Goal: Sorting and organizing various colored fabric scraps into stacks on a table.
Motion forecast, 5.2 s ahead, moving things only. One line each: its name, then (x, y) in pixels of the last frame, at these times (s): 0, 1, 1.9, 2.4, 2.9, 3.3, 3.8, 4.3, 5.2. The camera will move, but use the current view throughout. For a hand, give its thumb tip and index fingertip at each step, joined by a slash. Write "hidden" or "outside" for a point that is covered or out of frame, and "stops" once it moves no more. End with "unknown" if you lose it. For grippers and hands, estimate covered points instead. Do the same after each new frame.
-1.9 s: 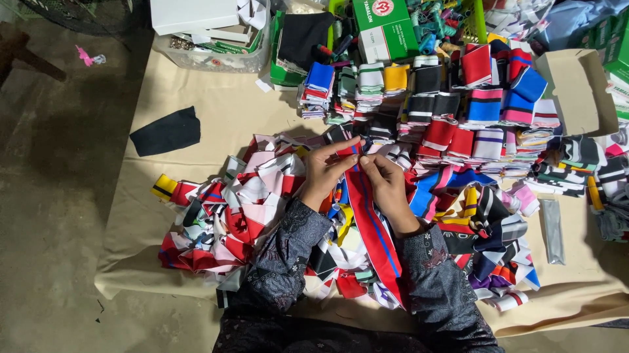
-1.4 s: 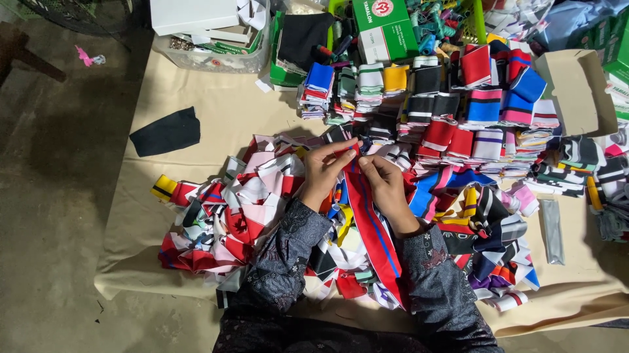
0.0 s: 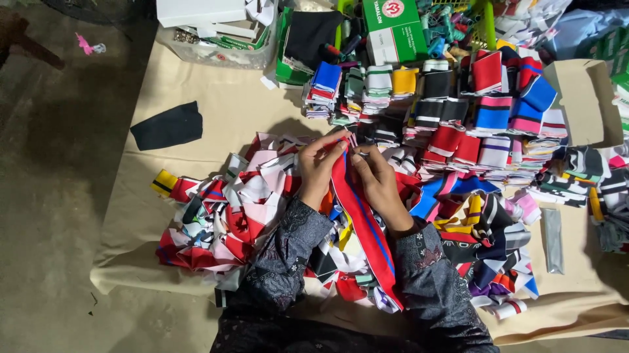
left hand: (348, 143)/(344, 129) (354, 148)/(351, 132) stops

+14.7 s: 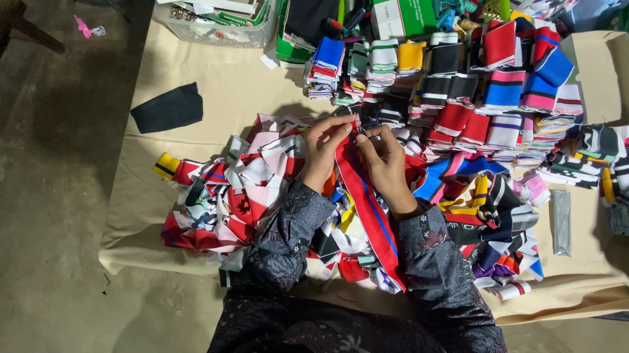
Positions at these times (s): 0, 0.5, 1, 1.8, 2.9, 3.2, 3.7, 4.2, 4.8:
red fabric strip with blue stripe: (369, 204) (369, 205) (369, 205) (370, 211) (356, 214) (363, 207) (387, 266) stops
black thread snips: (363, 130) (363, 131) (364, 131) hidden hidden hidden hidden hidden (389, 185)
bunch of mixed red and white fabric scraps: (247, 185) (247, 185) (247, 185) (247, 185) (247, 185) (247, 185) (247, 185) (247, 185) (312, 182)
orange fabric strip: hidden hidden hidden hidden hidden hidden hidden (349, 212) (341, 266)
left hand: (352, 124)/(355, 115) (353, 124)/(355, 114) (354, 123)/(357, 114) (346, 127)/(350, 111) (366, 133)/(373, 122) (360, 127)/(360, 108) (425, 188)/(428, 169) (338, 191)/(325, 170) (376, 217)/(371, 187)
right hand: (361, 136)/(363, 137) (360, 136)/(362, 138) (366, 132)/(365, 133) (398, 122)/(388, 111) (426, 218)/(428, 202) (463, 229)/(459, 223) (464, 220)/(469, 217) (466, 214)/(467, 211) (365, 191)/(372, 173)

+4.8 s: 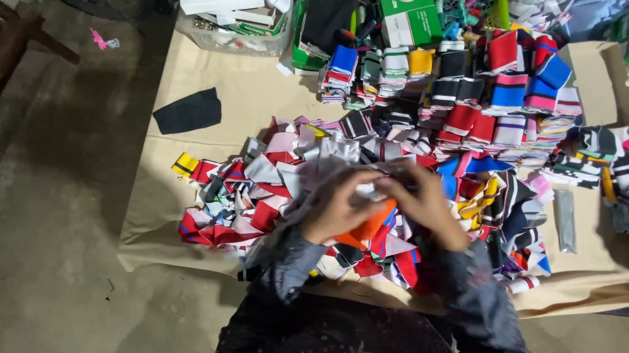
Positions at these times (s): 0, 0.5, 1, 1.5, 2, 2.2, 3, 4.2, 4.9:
black thread snips: (398, 176) (391, 173) (426, 170) (412, 170) (419, 169) (421, 169) (422, 170) (424, 173) (418, 173)
bunch of mixed red and white fabric scraps: (324, 176) (319, 168) (337, 176) (339, 178) (324, 179) (324, 179) (338, 180) (347, 177) (297, 162)
orange fabric strip: (366, 226) (374, 227) (374, 227) (374, 227) (374, 227) (374, 227) (374, 227) (374, 227) (352, 191)
left hand: (387, 204)/(383, 176) (305, 176)/(284, 160) (400, 197)/(394, 191) (340, 168)/(325, 140) (248, 139)/(246, 139) (241, 189)/(225, 179) (377, 225)/(383, 217) (350, 238)/(331, 168) (332, 196)/(333, 156)
right hand: (376, 183)/(382, 166) (375, 171)/(382, 171) (411, 154)/(413, 151) (388, 167)/(396, 166) (395, 164)/(404, 169) (396, 165)/(405, 168) (400, 165)/(408, 171) (407, 168)/(413, 169) (394, 161)/(401, 173)

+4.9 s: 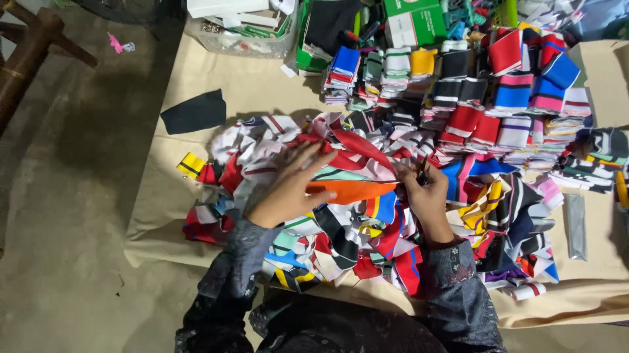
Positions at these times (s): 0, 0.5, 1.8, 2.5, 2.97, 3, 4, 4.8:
black thread snips: (422, 174) (391, 185) (398, 186) (507, 182) (484, 185) (480, 188) (523, 197) (421, 272)
bunch of mixed red and white fabric scraps: (300, 162) (279, 154) (263, 156) stops
orange fabric strip: (352, 190) (320, 159) (311, 156) stops
white fabric strip with black stripe: hidden hidden (366, 182) (435, 175) (402, 185) stops
pink and white fabric strip: hidden hidden hidden hidden hidden hidden (413, 176) (366, 234)
left hand: (334, 197)/(335, 156) (287, 152)/(277, 136) (290, 184)/(292, 186) (291, 185)/(292, 188) (284, 179)/(285, 181) (284, 178)/(285, 179) (258, 181)/(255, 172) (350, 186)/(375, 179)
right hand: (397, 162)/(404, 174) (361, 193)/(372, 173) (372, 177)/(370, 181) (462, 182)/(468, 166) (450, 175)/(460, 167) (448, 175)/(459, 169) (480, 187)/(487, 185) (407, 275)/(399, 286)

